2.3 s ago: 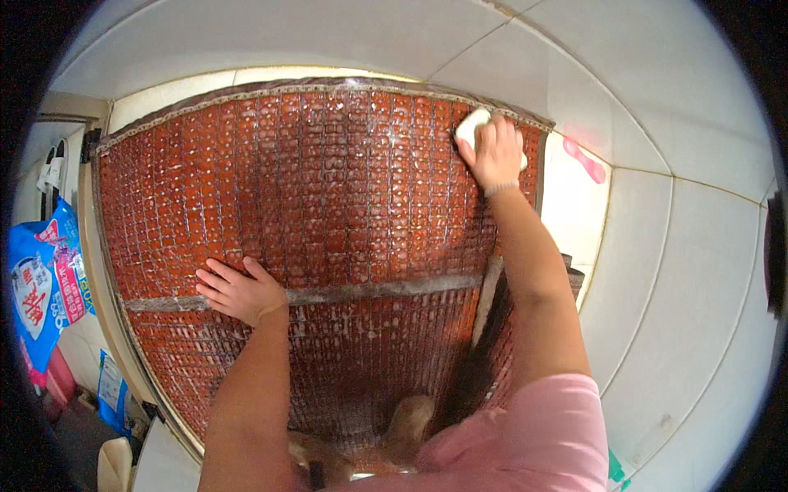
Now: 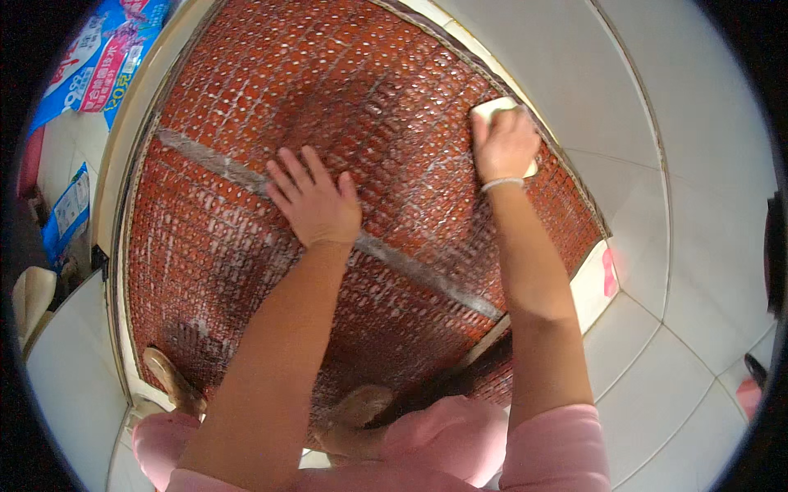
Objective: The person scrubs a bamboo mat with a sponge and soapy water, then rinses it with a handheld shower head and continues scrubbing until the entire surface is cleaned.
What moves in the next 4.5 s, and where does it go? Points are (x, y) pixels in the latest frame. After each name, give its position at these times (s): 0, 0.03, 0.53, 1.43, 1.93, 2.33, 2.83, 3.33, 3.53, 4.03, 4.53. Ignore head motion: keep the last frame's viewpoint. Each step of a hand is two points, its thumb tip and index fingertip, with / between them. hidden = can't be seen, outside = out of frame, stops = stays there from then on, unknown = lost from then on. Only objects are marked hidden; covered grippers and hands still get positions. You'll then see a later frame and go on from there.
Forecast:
white scrub brush: (505, 134) (485, 140) (361, 169) (330, 359) (292, 360) (362, 256) (345, 238) (313, 226) (282, 258) (284, 215) (236, 202)
left hand: (342, 170)/(302, 145) (342, 171)/(303, 145) (207, 262)/(183, 234) (191, 255)/(165, 228) unknown
right hand: (472, 118)/(496, 120) (450, 136)/(476, 134) (322, 169)/(350, 162) (319, 340)/(335, 352) (274, 350)/(296, 340) (315, 261)/(343, 254) (306, 231)/(334, 227) (264, 233)/(292, 225) (252, 267)/(272, 256) (250, 209)/(275, 205) (206, 206)/(228, 196)

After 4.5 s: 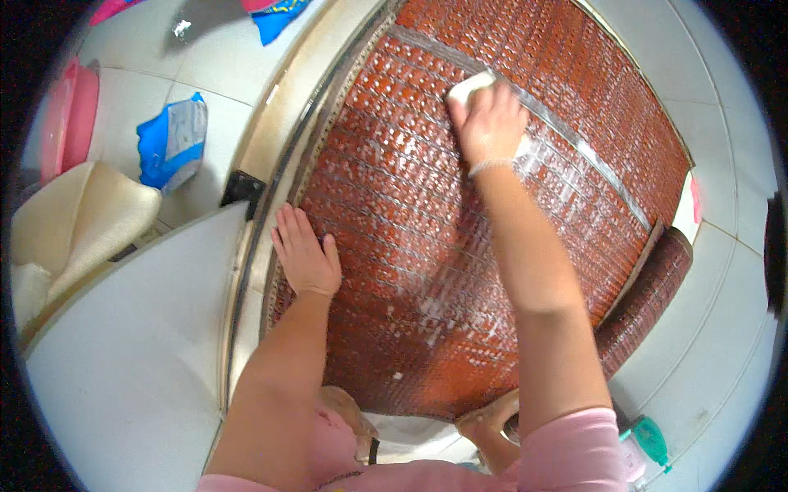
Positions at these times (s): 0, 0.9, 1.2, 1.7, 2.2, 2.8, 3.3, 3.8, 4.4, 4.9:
white scrub brush: (486, 112) (328, 187) (448, 60) (507, 258) (353, 341) (323, 326) (449, 361) (514, 322) (542, 303) (586, 251)
left hand: (325, 235)/(294, 208) (320, 241)/(293, 214) (328, 236)/(302, 207) (323, 232)/(295, 204) (317, 356)/(299, 317) (291, 323)/(268, 295) (454, 275)/(457, 242) (505, 250)/(503, 215) (507, 249)/(502, 215) unknown
right hand: (442, 116)/(470, 108) (309, 193)/(324, 173) (396, 57)/(428, 48) (486, 268)/(506, 263) (330, 347)/(331, 325) (311, 328)/(307, 308) (426, 364)/(443, 350) (496, 316)/(514, 308) (530, 306)/(542, 287) (570, 253)/(580, 248)

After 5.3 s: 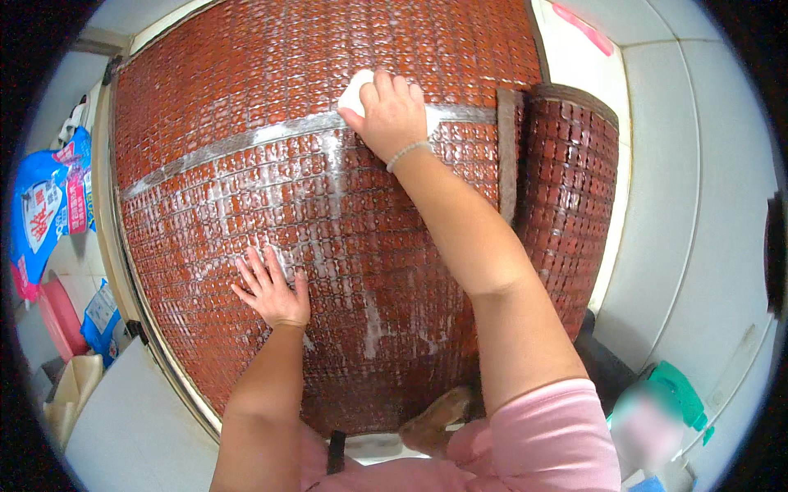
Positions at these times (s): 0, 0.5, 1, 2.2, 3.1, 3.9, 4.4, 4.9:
white scrub brush: (383, 105) (511, 211) (481, 226) (496, 101) (472, 282) (505, 142) (441, 210) (323, 285)
left hand: (297, 272)/(264, 247) (294, 273)/(261, 248) (289, 273)/(257, 249) (295, 272)/(262, 247) (286, 275)/(253, 251) (294, 263)/(264, 239) (308, 264)/(273, 241) (245, 386)/(221, 383)
right hand: (347, 123)/(371, 107) (488, 224)/(503, 208) (458, 246)/(477, 224) (459, 115)/(481, 103) (452, 314)/(468, 287) (474, 139)/(496, 132) (405, 212)/(429, 201) (305, 296)/(320, 279)

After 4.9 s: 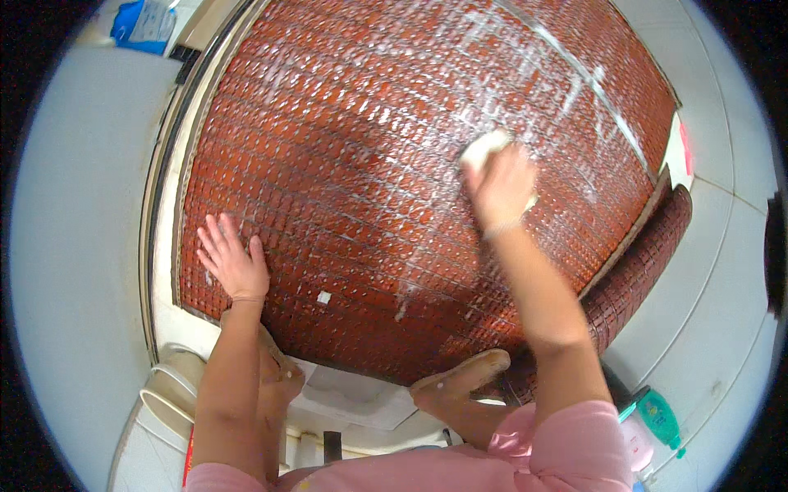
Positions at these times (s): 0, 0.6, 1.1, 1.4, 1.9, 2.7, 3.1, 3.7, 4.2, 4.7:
white scrub brush: (496, 167) (395, 134) (327, 263) (298, 97) (445, 176) (549, 204) (529, 254) (492, 286) (400, 305) (366, 319)
left hand: (253, 234)/(227, 211) (255, 237)/(228, 216) (217, 268)/(196, 246) (216, 258)/(196, 237) (253, 251)/(223, 239) (444, 141)/(435, 98) (493, 190)/(493, 147) (490, 181)/(493, 140) stops
right hand: (464, 165)/(494, 162) (361, 149)/(392, 135) (315, 278)/(330, 266) (265, 109)/(289, 100) (411, 187)/(436, 183) (523, 199)/(543, 204) (502, 256)/(522, 255) (455, 290)/(474, 287) (370, 311)/(389, 301) (340, 327)/(355, 314)

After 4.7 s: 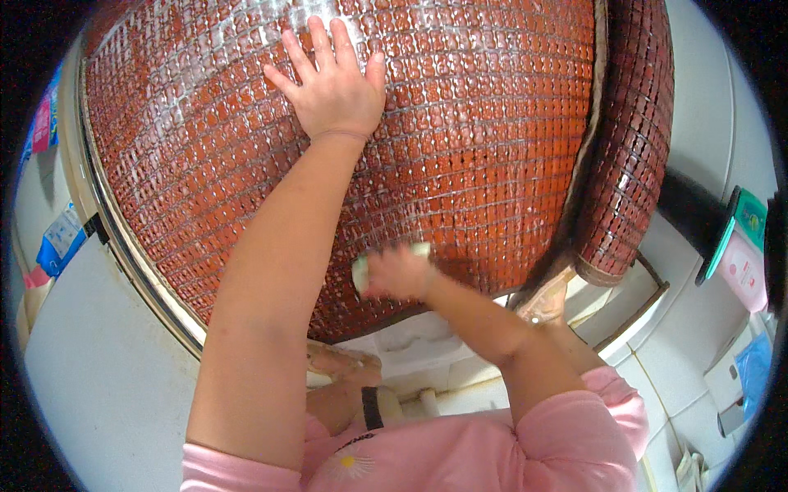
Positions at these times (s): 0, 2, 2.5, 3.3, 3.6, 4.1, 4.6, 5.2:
white scrub brush: (389, 264) (515, 199) (534, 38) outside outside outside outside outside
left hand: (373, 55)/(333, 22) (467, 81)/(462, 40) outside (433, 4)/outside (415, 15)/outside (209, 46)/(188, 9) (175, 82)/(144, 58) (165, 88)/(131, 62)
right hand: (369, 288)/(376, 266) (489, 228)/(505, 206) (504, 50)/(523, 38) outside outside outside outside outside

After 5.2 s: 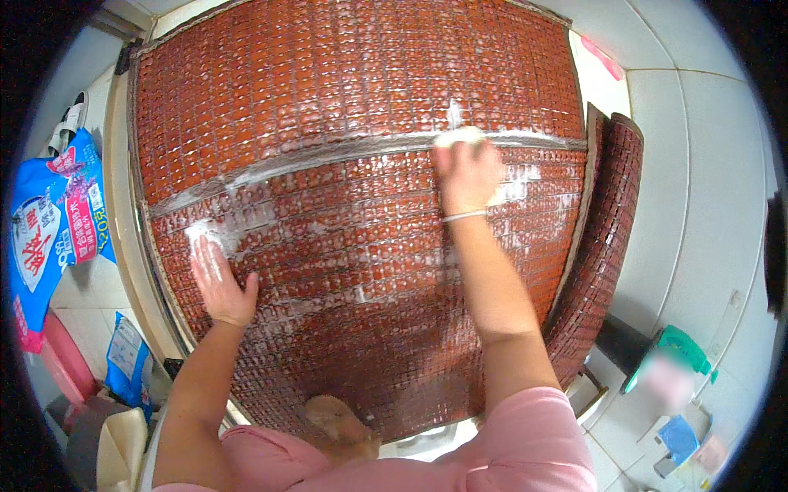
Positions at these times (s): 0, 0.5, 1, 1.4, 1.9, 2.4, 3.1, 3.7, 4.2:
white scrub brush: (468, 161) (548, 171) (207, 217) (469, 182) (385, 224) (372, 216) (185, 240) (258, 175) (485, 181)
left hand: (248, 272)/(211, 239) (255, 271)/(213, 237) (266, 263)/(240, 231) (252, 264)/(213, 240) (256, 259)/(222, 232) (255, 275)/(221, 245) (322, 346)/(253, 314) (317, 349)/(247, 318) (316, 348)/(244, 316)
right hand: (439, 150)/(458, 152) (522, 149)/(547, 160) (177, 225)/(187, 201) (447, 155)/(469, 152) (363, 235)/(372, 201) (354, 230)/(355, 196) (173, 254)/(185, 223) (232, 184)/(259, 160) (451, 178)/(462, 157)

